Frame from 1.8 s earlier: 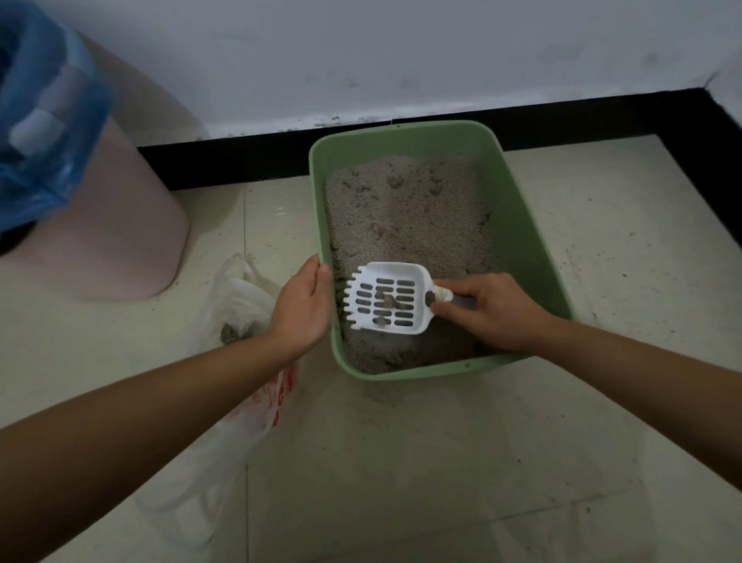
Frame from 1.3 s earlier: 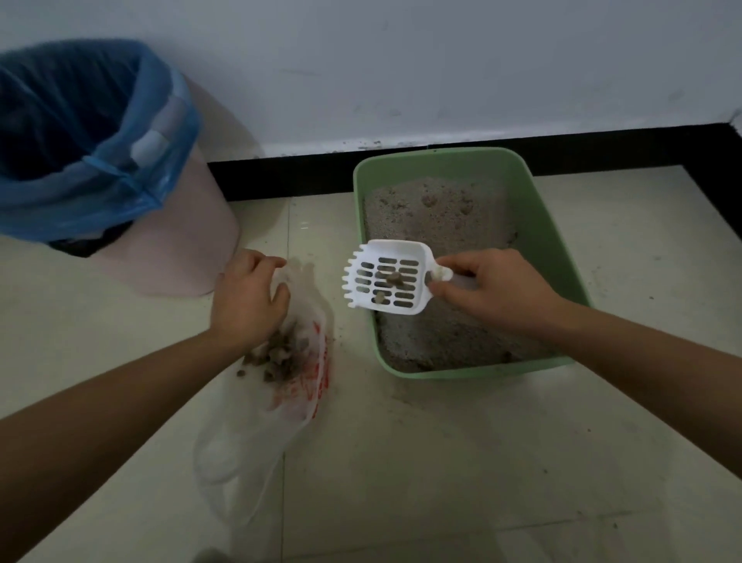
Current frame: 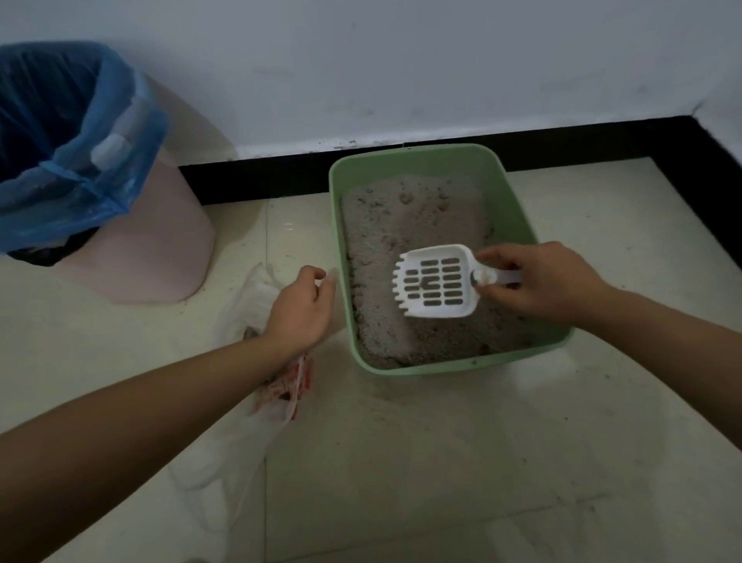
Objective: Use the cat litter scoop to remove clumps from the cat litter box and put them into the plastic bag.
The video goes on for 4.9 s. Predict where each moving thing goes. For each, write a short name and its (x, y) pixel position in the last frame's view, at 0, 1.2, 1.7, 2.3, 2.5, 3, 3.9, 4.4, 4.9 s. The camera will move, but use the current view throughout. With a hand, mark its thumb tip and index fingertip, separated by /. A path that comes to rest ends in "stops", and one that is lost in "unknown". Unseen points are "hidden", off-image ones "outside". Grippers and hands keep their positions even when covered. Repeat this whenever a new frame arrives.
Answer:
white slotted litter scoop: (445, 281) (398, 252) (401, 272) (407, 297) (408, 299) (405, 310) (274, 321) (282, 286) (462, 197)
left hand: (331, 271)/(326, 271) (339, 248)/(335, 238) (340, 247)/(338, 238) (339, 261)/(358, 259) (338, 263)/(354, 258) (338, 266)/(352, 260) (224, 305)/(224, 270) (228, 297)/(227, 271) (326, 222)/(306, 215)
right hand: (476, 277)/(476, 252) (416, 255)/(410, 241) (430, 277)/(423, 262) (439, 305)/(427, 283) (440, 306)/(430, 283) (439, 318)/(427, 293) (320, 299)/(318, 316) (303, 276)/(308, 266) (478, 200)/(495, 200)

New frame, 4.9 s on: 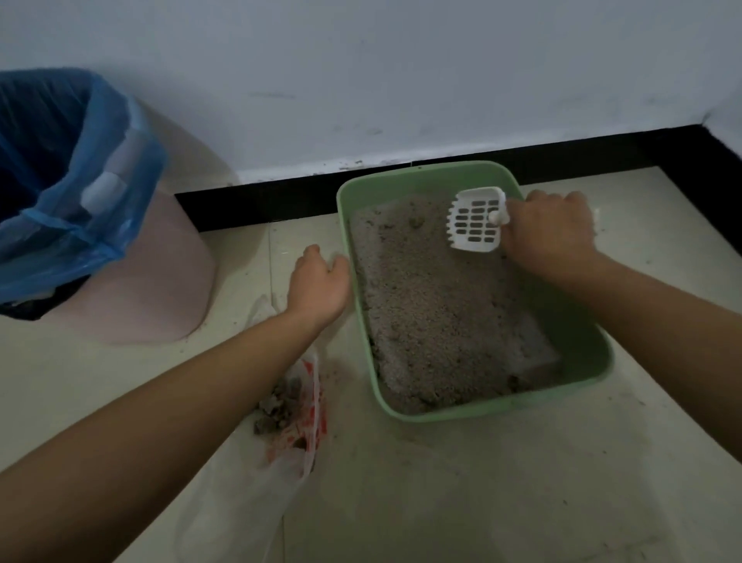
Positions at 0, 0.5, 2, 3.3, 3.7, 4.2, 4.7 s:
white slotted litter scoop: (482, 219) (507, 231) (436, 338) (431, 353) (415, 312) (284, 404) (364, 280)
left hand: (340, 252)/(315, 243) (351, 240)/(350, 238) (353, 298)/(362, 300) (352, 316)/(366, 335) (262, 307)/(240, 272) (203, 331)/(210, 305) (241, 310)/(230, 285)
right hand: (501, 222)/(518, 222) (519, 226)/(546, 232) (473, 341)/(457, 327) (472, 351)/(453, 323) (458, 316)/(442, 293) (297, 363)/(308, 366) (393, 270)/(397, 271)

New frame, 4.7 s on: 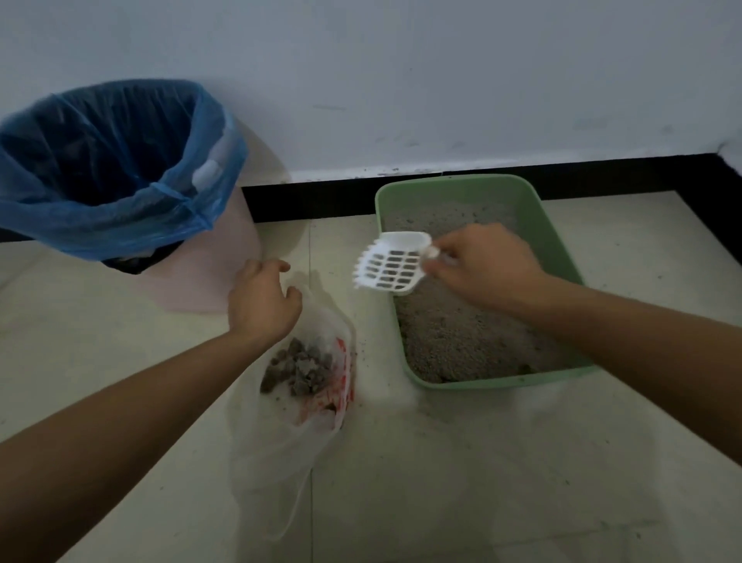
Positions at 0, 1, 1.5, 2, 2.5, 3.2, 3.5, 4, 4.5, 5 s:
white slotted litter scoop: (400, 261) (496, 234) (436, 242) (423, 234) (443, 241) (454, 326) (453, 321) (402, 315) (322, 340) (403, 271)
left hand: (291, 284)/(283, 263) (381, 242)/(387, 260) (383, 240)/(391, 256) (382, 238)/(390, 254) (384, 242)/(399, 244) (381, 300)/(403, 289) (377, 300)/(391, 289) (293, 287)/(310, 265) (262, 320)/(261, 296) (305, 287)/(299, 269)
right hand: (426, 253)/(428, 257) (512, 231)/(522, 239) (450, 241)/(443, 243) (441, 241)/(437, 239) (472, 253)/(470, 239) (489, 329)/(476, 310) (489, 325)/(476, 305) (437, 317)/(427, 304) (367, 334)/(363, 344) (433, 268)/(433, 255)

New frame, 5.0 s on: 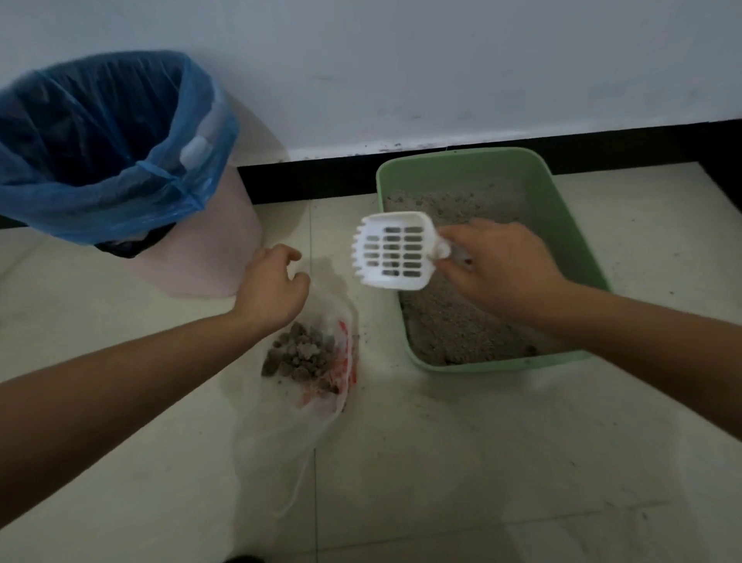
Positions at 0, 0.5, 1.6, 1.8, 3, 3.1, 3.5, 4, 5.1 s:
white slotted litter scoop: (403, 251) (539, 293) (517, 326) (494, 335) (489, 307) (488, 306) (492, 301) (482, 297) (454, 306)
left hand: (303, 270)/(298, 251) (388, 274)/(386, 273) (391, 288)/(396, 294) (392, 288)/(397, 295) (384, 283)/(379, 284) (383, 284)/(378, 283) (383, 285)/(388, 290) (382, 285)/(391, 293) (342, 281)/(349, 286)
right hand: (435, 247)/(436, 234) (560, 288)/(538, 262) (533, 317)/(530, 321) (514, 330)/(511, 334) (527, 317)/(515, 299) (529, 312)/(517, 294) (529, 309)/(519, 288) (518, 306)/(506, 287) (491, 309)/(474, 292)

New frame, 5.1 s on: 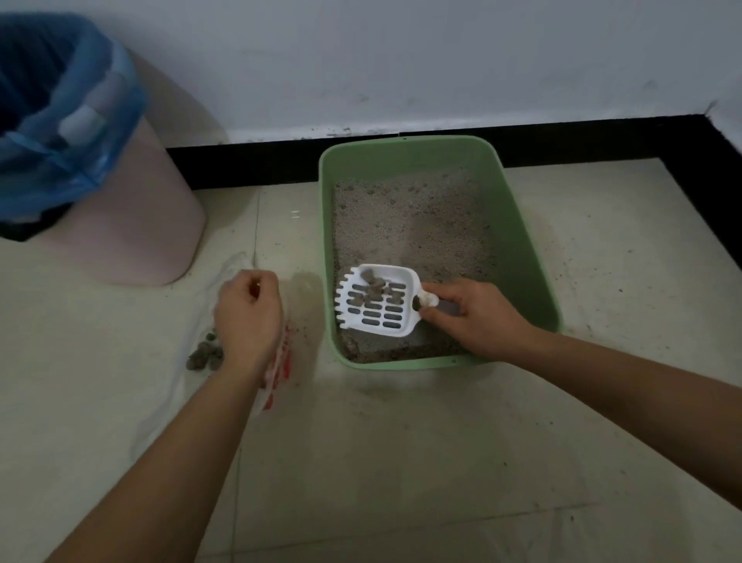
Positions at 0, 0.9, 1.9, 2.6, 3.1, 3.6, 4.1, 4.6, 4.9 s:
white slotted litter scoop: (387, 301) (263, 329) (224, 334) (358, 241) (452, 315) (402, 320) (462, 304) (400, 334) (396, 347)
translucent plastic bag with red print: (215, 366) (221, 373) (220, 385) (230, 369) (212, 369) stops
left hand: (265, 272)/(276, 277) (183, 314)/(182, 307) (167, 328)/(167, 317) (214, 281)/(200, 269) (322, 272)/(344, 296) (322, 276)/(323, 273) (322, 277)/(330, 274) (318, 276)/(315, 274) (318, 277)/(318, 274)
right hand: (423, 304)/(409, 286) (288, 314)/(287, 310) (291, 343)/(249, 322) (400, 266)/(397, 229) (496, 300)/(468, 281) (427, 308)/(404, 276) (477, 269)/(512, 279) (416, 315)/(447, 322) (408, 326)/(455, 355)

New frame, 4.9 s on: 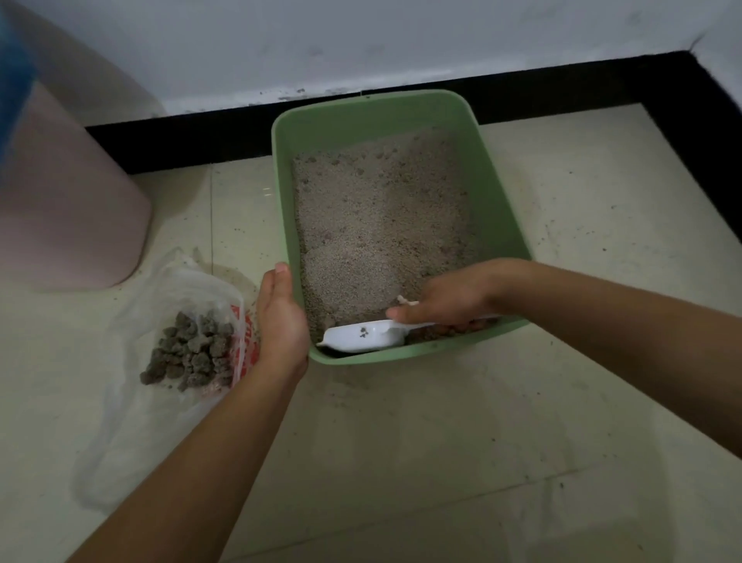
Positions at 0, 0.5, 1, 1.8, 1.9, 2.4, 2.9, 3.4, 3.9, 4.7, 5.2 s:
white slotted litter scoop: (371, 335) (369, 323) (381, 273) (371, 303) (367, 306) (372, 292) (367, 301) (362, 306) (360, 265) (190, 331) (320, 209)
left hand: (277, 266)/(279, 261) (278, 267)/(274, 261) (277, 266)/(279, 259) (279, 265)/(276, 260) (279, 265)/(277, 261) (279, 266)/(273, 260) (278, 266)/(274, 262) (277, 268)/(273, 262) (260, 274)/(277, 271) (105, 326)/(100, 305) (175, 274)/(170, 251)
right hand: (381, 312)/(435, 337) (370, 299)/(430, 324) (384, 249)/(444, 271) (383, 327)/(403, 313) (386, 326)/(391, 311) (406, 316)/(398, 288) (404, 324)/(392, 291) (397, 328)/(386, 294) (398, 298)/(392, 265) (246, 317)/(218, 295) (350, 215)/(359, 189)

